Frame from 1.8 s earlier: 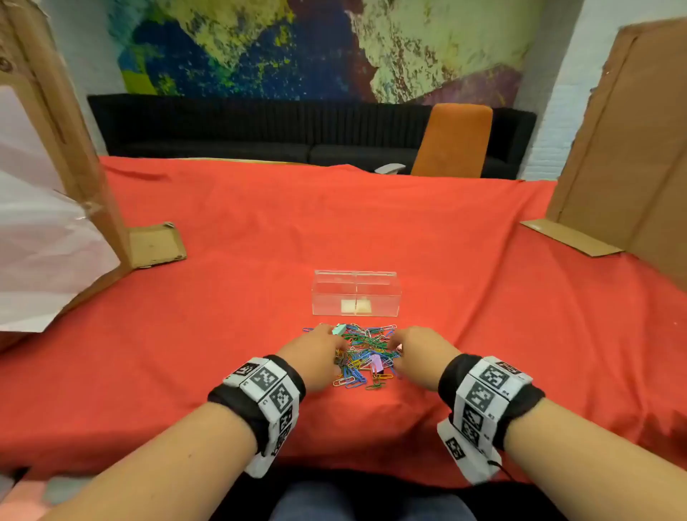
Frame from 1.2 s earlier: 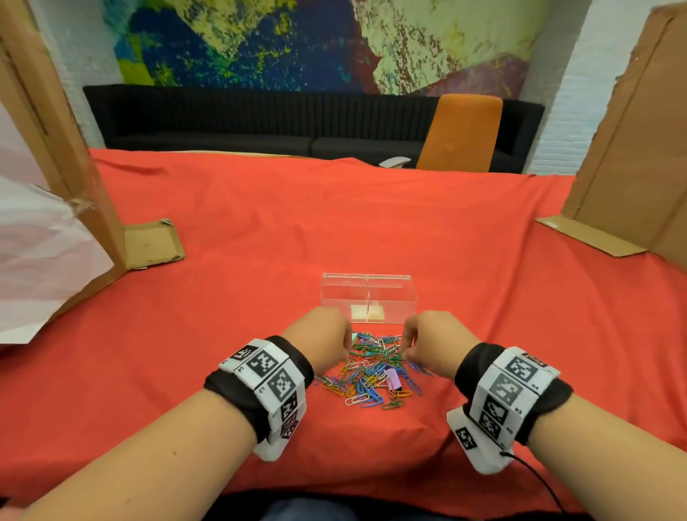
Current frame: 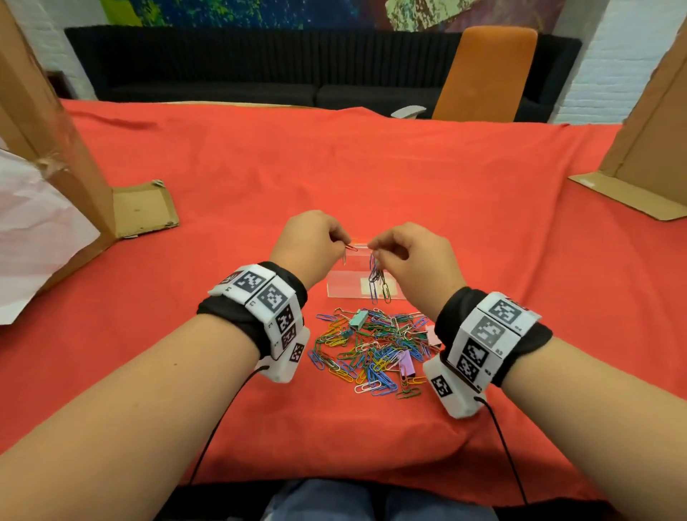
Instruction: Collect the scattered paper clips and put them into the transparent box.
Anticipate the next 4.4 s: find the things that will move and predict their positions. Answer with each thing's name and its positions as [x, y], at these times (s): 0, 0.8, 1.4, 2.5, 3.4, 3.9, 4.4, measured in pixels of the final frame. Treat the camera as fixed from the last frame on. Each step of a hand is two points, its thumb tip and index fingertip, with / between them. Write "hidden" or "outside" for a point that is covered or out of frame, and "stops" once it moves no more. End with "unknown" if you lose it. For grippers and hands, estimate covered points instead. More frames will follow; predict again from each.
left hand: [341, 240]/[351, 236] [374, 352]/[372, 331] [367, 294]/[369, 283] [336, 346]/[328, 330] [346, 261]/[346, 249] [329, 333]/[327, 312] [326, 325]/[318, 322]
right hand: [378, 249]/[368, 246] [383, 343]/[386, 322] [382, 276]/[378, 274] [369, 337]/[381, 328] [364, 259]/[357, 252] [366, 341]/[385, 322] [382, 312]/[390, 317]

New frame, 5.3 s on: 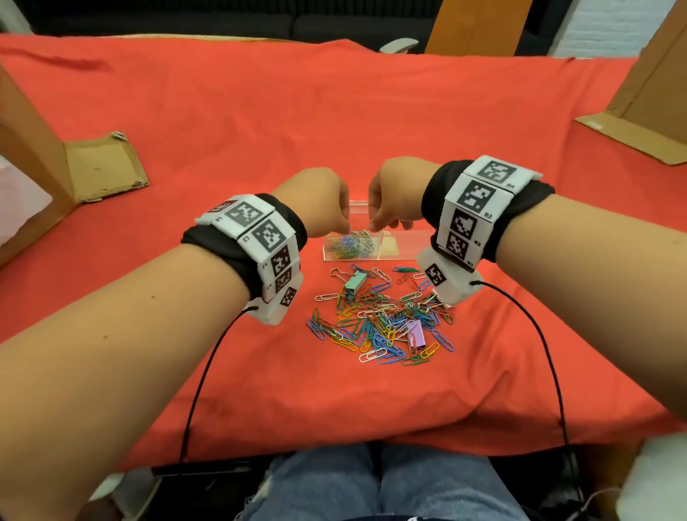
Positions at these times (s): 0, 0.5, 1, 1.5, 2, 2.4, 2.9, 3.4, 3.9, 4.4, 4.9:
left hand: [349, 228]/[345, 225] [377, 306]/[372, 285] [375, 270]/[370, 264] [354, 207]/[354, 206] [369, 293]/[369, 282] [374, 332]/[376, 311] [368, 301]/[364, 293] [348, 209]/[341, 207] [371, 269]/[376, 252] [371, 327]/[369, 314] [364, 238]/[365, 233]
right hand: [368, 226]/[381, 222] [386, 306]/[390, 302] [388, 270]/[391, 269] [374, 209]/[373, 205] [402, 276]/[404, 265] [420, 319]/[403, 298] [412, 293]/[416, 296] [374, 213]/[378, 217] [399, 256]/[403, 257] [412, 302]/[408, 288] [400, 236]/[397, 237]

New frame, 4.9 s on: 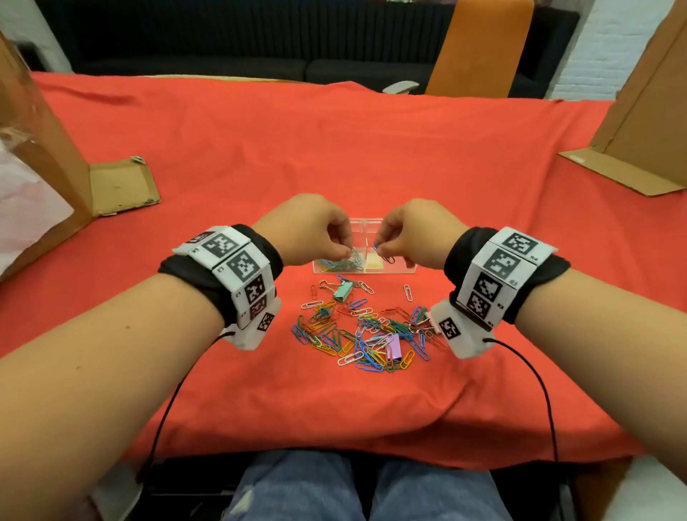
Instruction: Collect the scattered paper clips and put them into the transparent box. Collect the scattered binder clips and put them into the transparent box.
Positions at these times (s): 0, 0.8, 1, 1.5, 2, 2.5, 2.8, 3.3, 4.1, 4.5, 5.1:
bunch of colored paper clips: hidden hidden hidden [402, 321] [368, 223] hidden hidden hidden hidden hidden hidden
bunch of colored paper clips: hidden hidden hidden [364, 313] [342, 216] hidden hidden hidden hidden hidden hidden
left hand: [345, 250]/[347, 247] [355, 289]/[363, 280] [373, 328]/[373, 311] [362, 313]/[361, 305] [334, 215]/[332, 215] [338, 242]/[333, 227] [356, 306]/[357, 297] [365, 334]/[359, 325] [334, 230]/[336, 229] [324, 294]/[321, 286] [301, 336]/[300, 335]
right hand: [380, 251]/[377, 251] [383, 287]/[377, 278] [398, 324]/[404, 309] [399, 310]/[402, 311] [375, 224]/[375, 223] [356, 219]/[359, 221] [403, 313]/[396, 305] [404, 329]/[405, 322] [355, 233]/[361, 230] [361, 300]/[364, 290] [363, 334]/[369, 326]

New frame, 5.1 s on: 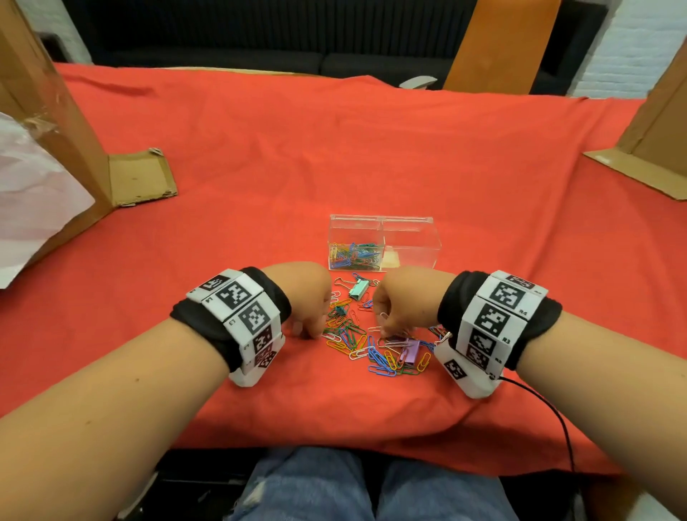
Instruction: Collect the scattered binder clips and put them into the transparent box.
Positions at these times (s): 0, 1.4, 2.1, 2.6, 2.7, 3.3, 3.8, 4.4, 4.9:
bunch of colored paper clips: hidden hidden [357, 322] [352, 217] [353, 208] hidden hidden hidden hidden
bunch of blue paper clips: hidden hidden [386, 315] [380, 219] [378, 216] hidden hidden hidden hidden
left hand: [315, 333]/[315, 331] [348, 332]/[344, 318] [346, 324]/[346, 320] [347, 212]/[344, 212] [346, 205]/[344, 205] [329, 333]/[313, 309] [331, 334]/[331, 324] [325, 333]/[335, 330] [345, 230]/[348, 223]
right hand: [379, 333]/[384, 326] [390, 332]/[391, 318] [384, 324]/[385, 321] [376, 216]/[387, 222] [372, 206]/[382, 211] [426, 296]/[443, 297] [372, 352]/[367, 321] [366, 342]/[369, 330] [374, 225]/[376, 227]

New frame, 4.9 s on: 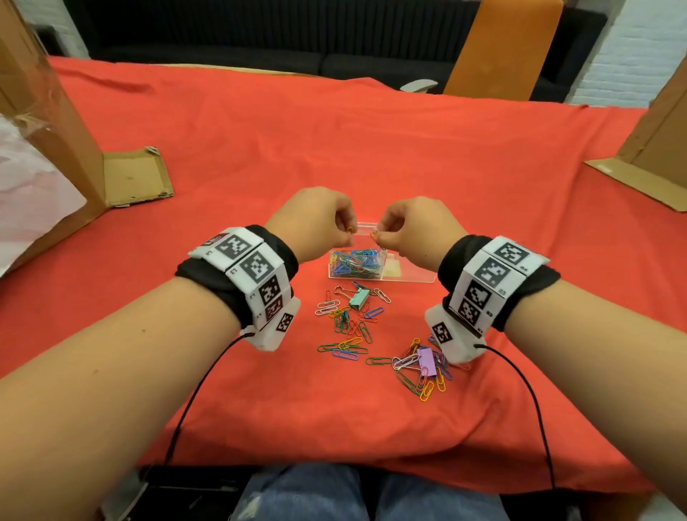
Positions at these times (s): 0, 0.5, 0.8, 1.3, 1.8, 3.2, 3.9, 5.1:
left hand: [348, 238]/[351, 231] [342, 291]/[330, 282] [335, 346]/[330, 313] [327, 339]/[330, 340] [332, 266]/[335, 267] [330, 340]/[334, 321] [329, 342]/[349, 321] [346, 323]/[343, 312]
right hand: [377, 234]/[379, 236] [373, 281]/[378, 280] [356, 344]/[388, 322] [363, 342]/[369, 327] [378, 267]/[380, 267] [373, 331]/[394, 316] [370, 342]/[375, 337] [387, 339]/[396, 324]

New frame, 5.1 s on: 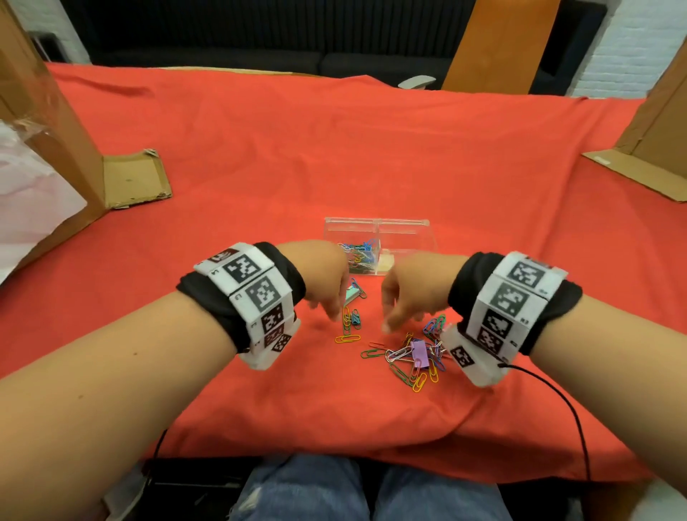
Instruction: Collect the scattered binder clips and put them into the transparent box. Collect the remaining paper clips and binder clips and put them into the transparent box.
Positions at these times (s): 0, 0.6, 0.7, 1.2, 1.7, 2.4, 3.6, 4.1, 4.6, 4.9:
purple binder clip: [420, 353] [420, 353] [420, 353] [420, 353] [420, 353] [420, 353] [383, 264] [378, 283] [377, 281] hidden
left hand: [340, 316]/[337, 306] [348, 335]/[342, 319] [342, 329]/[340, 321] [338, 314]/[337, 310] [336, 223]/[343, 223] [368, 319]/[373, 310] [343, 238]/[342, 236] [337, 229]/[337, 229] [326, 294]/[335, 286] [322, 303]/[332, 293]
right hand: [379, 331]/[389, 317] [382, 346]/[378, 340] [386, 341]/[379, 340] [387, 299]/[367, 286] [370, 223]/[363, 219] [385, 334]/[384, 321] [378, 254]/[375, 249] [362, 224]/[362, 224] [377, 273]/[368, 266] [395, 271]/[389, 270]

